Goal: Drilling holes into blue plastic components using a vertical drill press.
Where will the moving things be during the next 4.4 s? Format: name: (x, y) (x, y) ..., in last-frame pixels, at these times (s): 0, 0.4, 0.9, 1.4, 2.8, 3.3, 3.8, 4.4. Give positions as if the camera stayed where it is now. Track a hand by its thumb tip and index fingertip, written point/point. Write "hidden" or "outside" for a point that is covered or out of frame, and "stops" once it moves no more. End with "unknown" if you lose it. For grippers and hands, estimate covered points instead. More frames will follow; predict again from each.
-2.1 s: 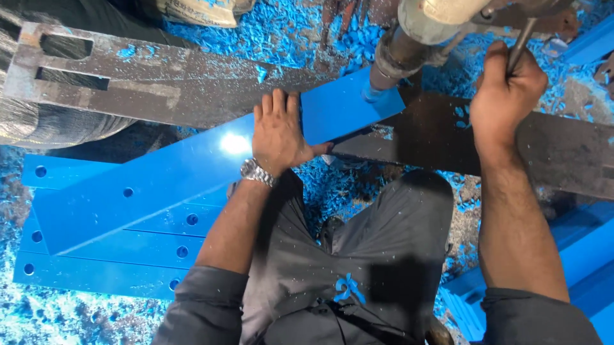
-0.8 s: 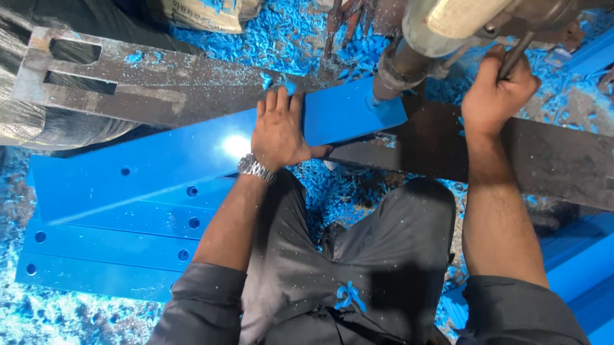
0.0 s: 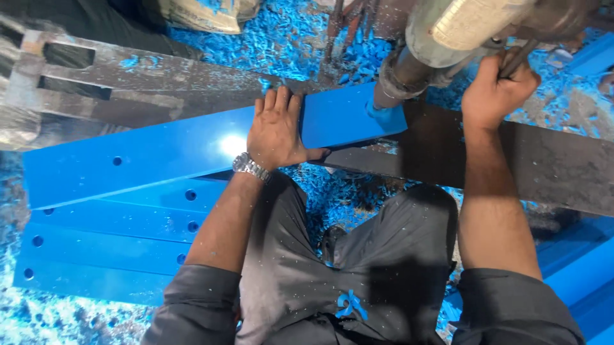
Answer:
long blue plastic plank: (215, 144) (218, 143) (222, 140) (217, 140) (212, 155) (210, 169) (230, 171) (304, 235)
drill press feed handle: (518, 58) (506, 55) (512, 51) (508, 49) (555, 89) hidden hidden (496, 83)
left hand: (321, 157)/(295, 95) (323, 155)/(298, 95) (324, 155)/(301, 93) (321, 155)/(298, 92) (322, 161)/(295, 99) (324, 177)/(296, 111) (323, 205)/(316, 141) (405, 307)/(421, 251)
right hand: (500, 53)/(496, 71) (492, 50)/(489, 63) (492, 34)/(492, 38) (491, 26)/(494, 27) (534, 119)/(536, 123) unknown

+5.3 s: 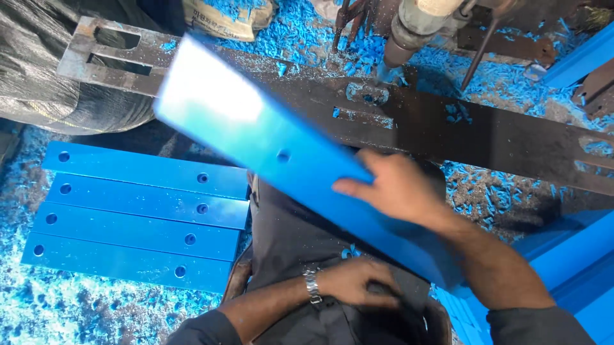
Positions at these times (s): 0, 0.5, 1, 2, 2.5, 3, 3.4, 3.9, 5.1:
long blue plastic plank: (307, 172) (509, 193) (418, 186) (283, 173) (289, 170) (285, 168) (290, 164) (297, 154) (303, 147)
drill press feed handle: (480, 53) (480, 53) (480, 53) (480, 53) (491, 31) (482, 58) (497, 52) (496, 61) (514, 87)
left hand: (393, 307)/(391, 293) (448, 257)/(402, 190) (319, 226)/(340, 160) (319, 188)/(322, 142) (344, 176)/(349, 127) (341, 173)/(346, 123) (346, 171)/(351, 119) (356, 148)/(351, 97) (360, 139)/(358, 86)
right hand: (341, 187)/(359, 170) (605, 213)/outside (560, 210)/(548, 177) (435, 139)/(431, 145) outside (558, 2)/(561, 1) (515, 7)/(523, 2) (507, 16)/(507, 16) (594, 53)/(586, 50)

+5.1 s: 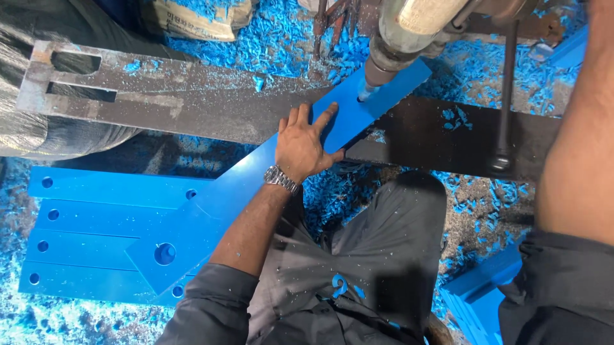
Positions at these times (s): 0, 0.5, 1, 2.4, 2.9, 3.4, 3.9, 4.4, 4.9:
long blue plastic plank: (280, 172) (279, 175) (277, 174) (278, 172) (270, 157) (272, 150) (266, 134) (267, 128) (269, 128)
drill press feed handle: (508, 91) (466, 64) (531, 37) (499, 47) (495, 48) (495, 49) (491, 52) (492, 55) (492, 59)
left hand: (341, 158)/(334, 103) (340, 159)/(334, 104) (338, 158)/(332, 104) (340, 156)/(335, 103) (335, 152)/(332, 98) (333, 151)/(304, 96) (318, 147)/(287, 94) stops
right hand: (598, 45)/(590, 42) outside/(590, 80) (530, 50)/(539, 68) (481, 54)/(477, 81) (478, 54)/(473, 81) (477, 55)/(471, 80) (475, 57)/(468, 74) stops

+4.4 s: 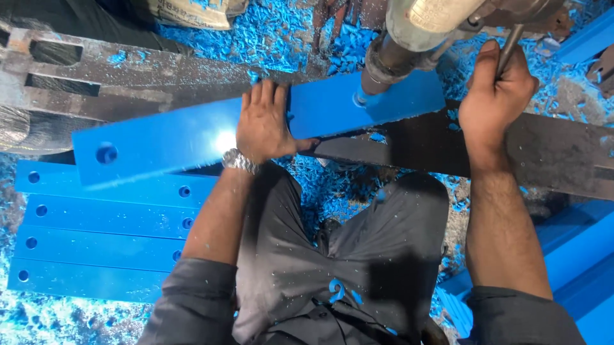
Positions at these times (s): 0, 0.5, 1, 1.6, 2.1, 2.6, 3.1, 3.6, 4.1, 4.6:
drill press feed handle: (508, 48) (506, 50) (507, 52) (500, 50) (502, 48) (501, 49) (499, 50) (494, 49) (493, 50) (494, 62)
right hand: (492, 48)/(480, 69) (491, 47)/(478, 65) (491, 47)/(479, 61) (491, 44)/(479, 59) (490, 42)/(477, 59) (489, 41)/(478, 59) (486, 48)/(481, 62) (477, 44)/(479, 45) (490, 45)/(488, 34) (486, 51)/(513, 42)

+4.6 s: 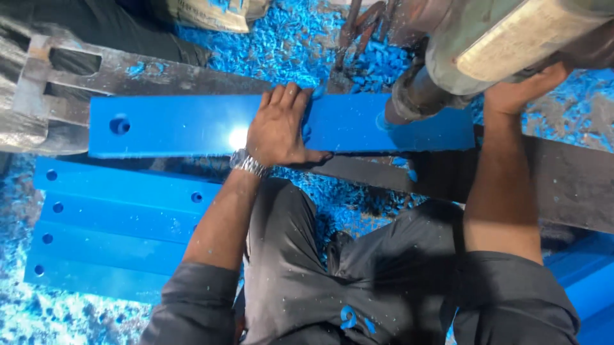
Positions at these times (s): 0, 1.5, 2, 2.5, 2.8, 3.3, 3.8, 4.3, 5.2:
long blue plastic plank: (282, 125) (280, 129) (278, 153) (325, 257) (328, 274) (328, 261) (328, 263) (320, 262) (319, 257)
drill press feed handle: (532, 71) hidden hidden hidden (549, 114) (549, 114) hidden hidden hidden
left hand: (322, 156)/(308, 87) (325, 165)/(305, 91) (324, 171)/(296, 107) (361, 292)/(358, 224) (375, 310)/(373, 240) (373, 219)/(356, 192) (369, 213)/(356, 197) stops

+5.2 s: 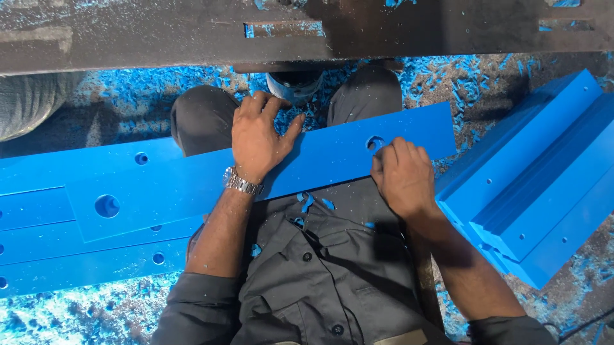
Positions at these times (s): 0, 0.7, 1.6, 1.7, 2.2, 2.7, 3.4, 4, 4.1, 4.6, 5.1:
left hand: (300, 118)/(286, 105) (305, 121)/(290, 108) (306, 124)/(288, 113) stops
right hand: (376, 161)/(382, 158) (378, 148)/(383, 143) (360, 134)/(380, 127) (370, 158)/(375, 146) (381, 168)/(378, 155) (418, 158)/(416, 151) (384, 171)/(380, 159) (416, 159)/(413, 147) (398, 165)/(404, 153) (379, 163)/(389, 165) (378, 164)/(387, 165)

